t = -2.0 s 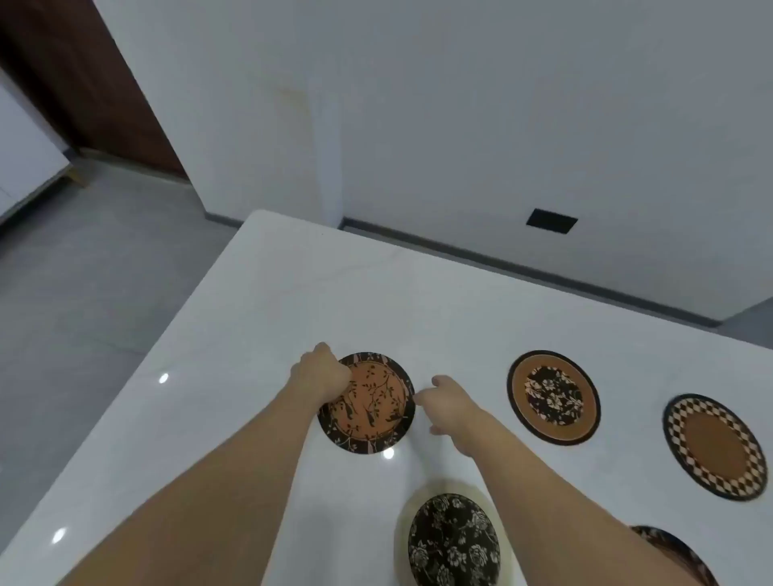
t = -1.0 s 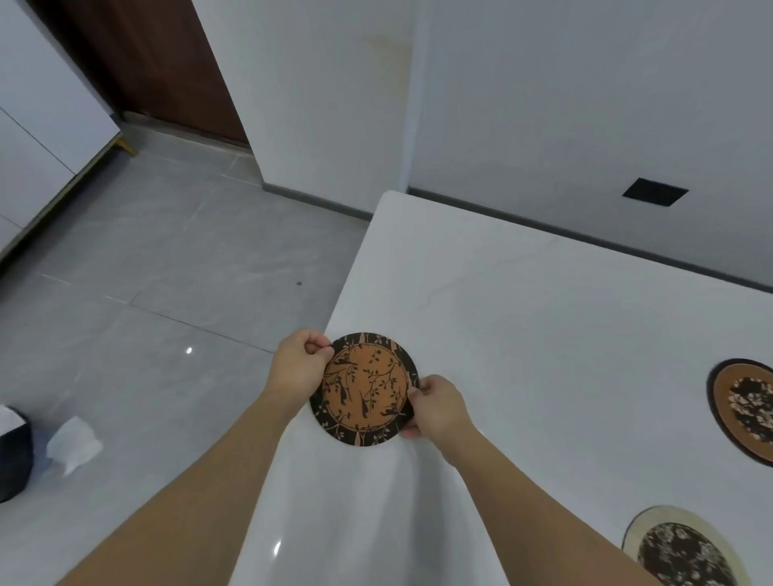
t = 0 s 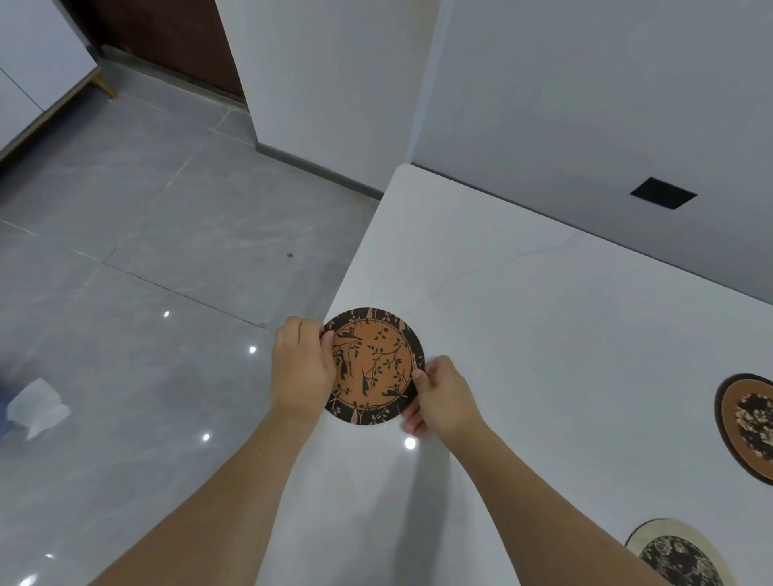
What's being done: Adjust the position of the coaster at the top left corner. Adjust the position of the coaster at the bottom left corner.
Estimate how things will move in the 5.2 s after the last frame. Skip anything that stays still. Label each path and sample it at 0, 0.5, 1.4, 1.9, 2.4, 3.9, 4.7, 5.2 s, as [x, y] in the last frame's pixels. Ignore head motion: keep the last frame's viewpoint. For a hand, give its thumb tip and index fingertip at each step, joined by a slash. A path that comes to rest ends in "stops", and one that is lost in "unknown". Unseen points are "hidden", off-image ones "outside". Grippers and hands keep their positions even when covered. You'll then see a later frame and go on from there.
cream-rimmed dark floral coaster: [680, 568] [680, 568] [680, 568] outside outside outside outside outside
left hand: [323, 333]/[320, 338] [321, 325]/[323, 330] [586, 434]/[566, 410] [663, 539]/[641, 536] [661, 553]/[637, 574] outside outside outside
right hand: [420, 368]/[418, 377] [418, 366]/[417, 372] [757, 547]/[749, 516] outside [734, 567]/[721, 569] outside outside outside

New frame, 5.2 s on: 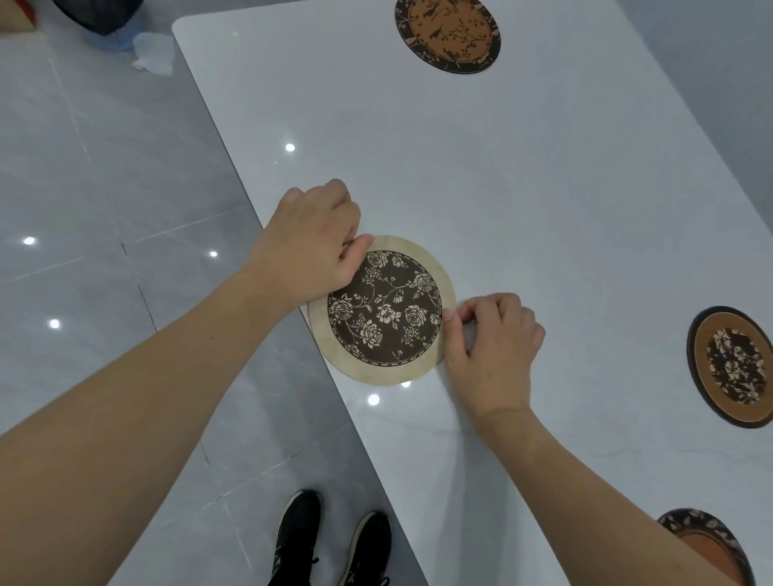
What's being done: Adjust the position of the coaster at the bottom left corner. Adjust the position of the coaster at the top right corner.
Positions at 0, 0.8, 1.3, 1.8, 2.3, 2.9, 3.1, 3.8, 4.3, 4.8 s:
cream-rimmed dark floral coaster: [383, 309] [374, 290] stops
orange-ringed coaster with floral center: [736, 366] [736, 366] [740, 366] [713, 235] [692, 170] [682, 155] stops
left hand: [364, 232]/[341, 238] [638, 288]/[619, 264] [737, 326]/[733, 321] [702, 185]/[703, 186] [693, 119]/[689, 119] [683, 106]/[672, 106] [683, 105]/[670, 107] [681, 110]/[674, 106] [678, 111]/[671, 108] [673, 108]/[658, 111]
right hand: [452, 310]/[460, 323] [740, 375]/[739, 358] outside outside/[743, 277] [747, 202]/[722, 211] [727, 182]/[711, 197] [724, 181]/[713, 197] [726, 182]/[728, 178] stops

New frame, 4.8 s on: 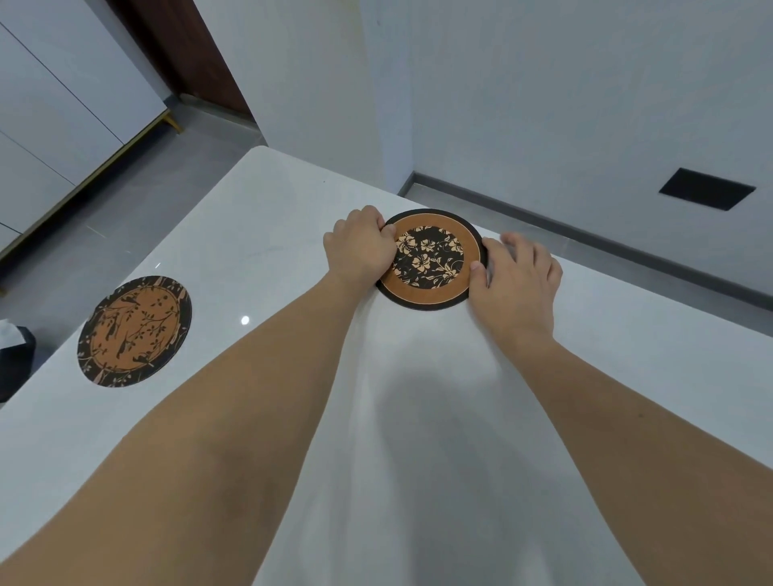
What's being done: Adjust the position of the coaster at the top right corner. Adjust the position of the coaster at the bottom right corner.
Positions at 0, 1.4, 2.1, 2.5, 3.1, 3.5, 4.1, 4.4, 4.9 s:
left hand: [388, 224]/[380, 233] [643, 466]/[612, 414] outside outside outside outside outside outside outside
right hand: [480, 263]/[487, 244] outside outside outside outside outside outside outside outside

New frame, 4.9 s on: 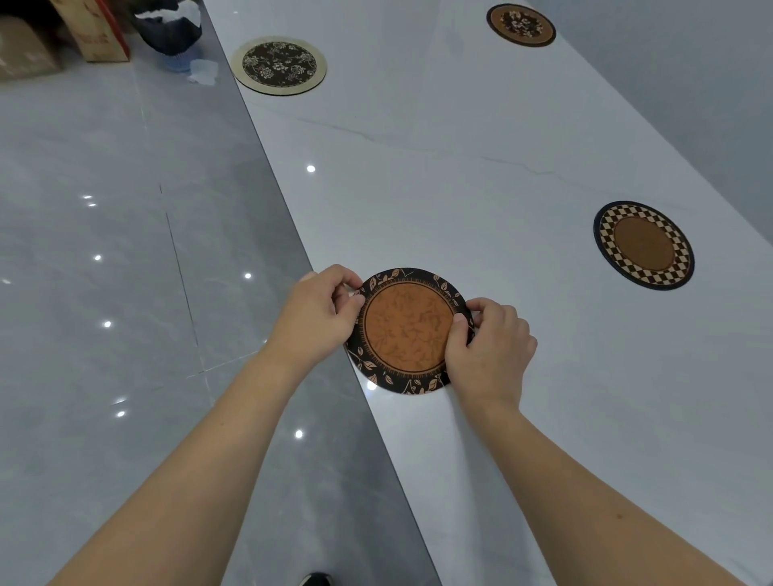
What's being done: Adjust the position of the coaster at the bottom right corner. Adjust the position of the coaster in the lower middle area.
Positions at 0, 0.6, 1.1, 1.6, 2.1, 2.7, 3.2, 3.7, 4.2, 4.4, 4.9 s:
left hand: [358, 295]/[361, 289] [358, 297]/[362, 289] [360, 302]/[362, 287] [375, 286]/[381, 269] outside unknown
right hand: [462, 317]/[468, 308] [462, 318]/[466, 309] [461, 317]/[467, 308] [517, 337]/[516, 316] outside unknown

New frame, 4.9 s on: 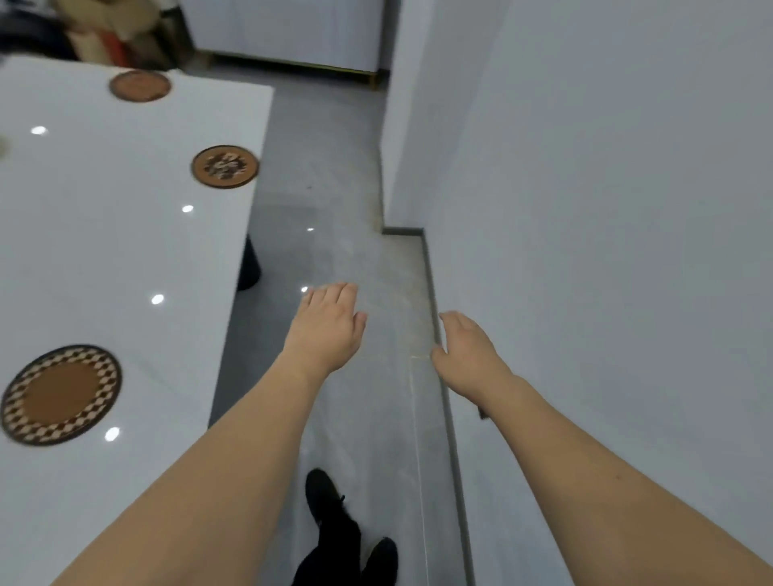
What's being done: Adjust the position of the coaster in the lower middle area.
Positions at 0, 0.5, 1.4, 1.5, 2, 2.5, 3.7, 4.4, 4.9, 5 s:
brown coaster with checkered rim: [62, 394] [62, 394] [69, 391] [70, 391] [76, 390] [105, 391] [148, 381] [162, 382] stops
left hand: [361, 312]/[351, 288] [166, 331]/[148, 320] [1, 429]/outside [1, 429]/outside [10, 424]/[13, 426] [38, 426]/[47, 433] [80, 414]/[93, 428] [98, 412]/[108, 425] [117, 393]/[101, 419] [120, 392]/[97, 412]
right hand: [441, 346]/[444, 325] [224, 315]/[218, 290] [83, 356]/[71, 341] [84, 354]/[71, 341] [85, 346]/[87, 346] [96, 344]/[103, 347] [131, 341]/[146, 340] [130, 339]/[157, 344] stops

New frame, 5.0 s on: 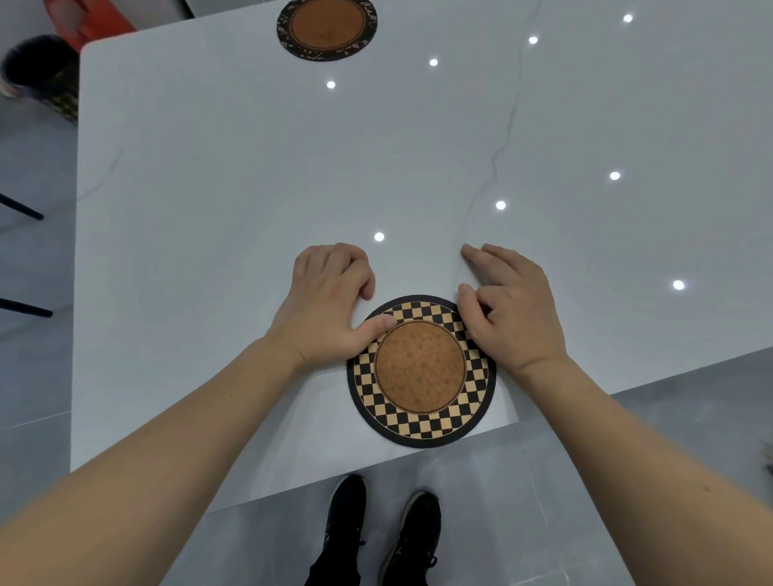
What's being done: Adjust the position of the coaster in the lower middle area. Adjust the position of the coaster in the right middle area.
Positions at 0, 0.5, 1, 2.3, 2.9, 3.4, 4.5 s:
brown coaster with checkered rim: [420, 369] [417, 371] [416, 372] hidden [577, 275] stops
left hand: [393, 315]/[363, 299] [381, 317]/[368, 293] [378, 316]/[364, 296] outside outside outside outside
right hand: [467, 285]/[474, 313] [458, 291]/[466, 319] [458, 293]/[466, 319] outside outside outside outside

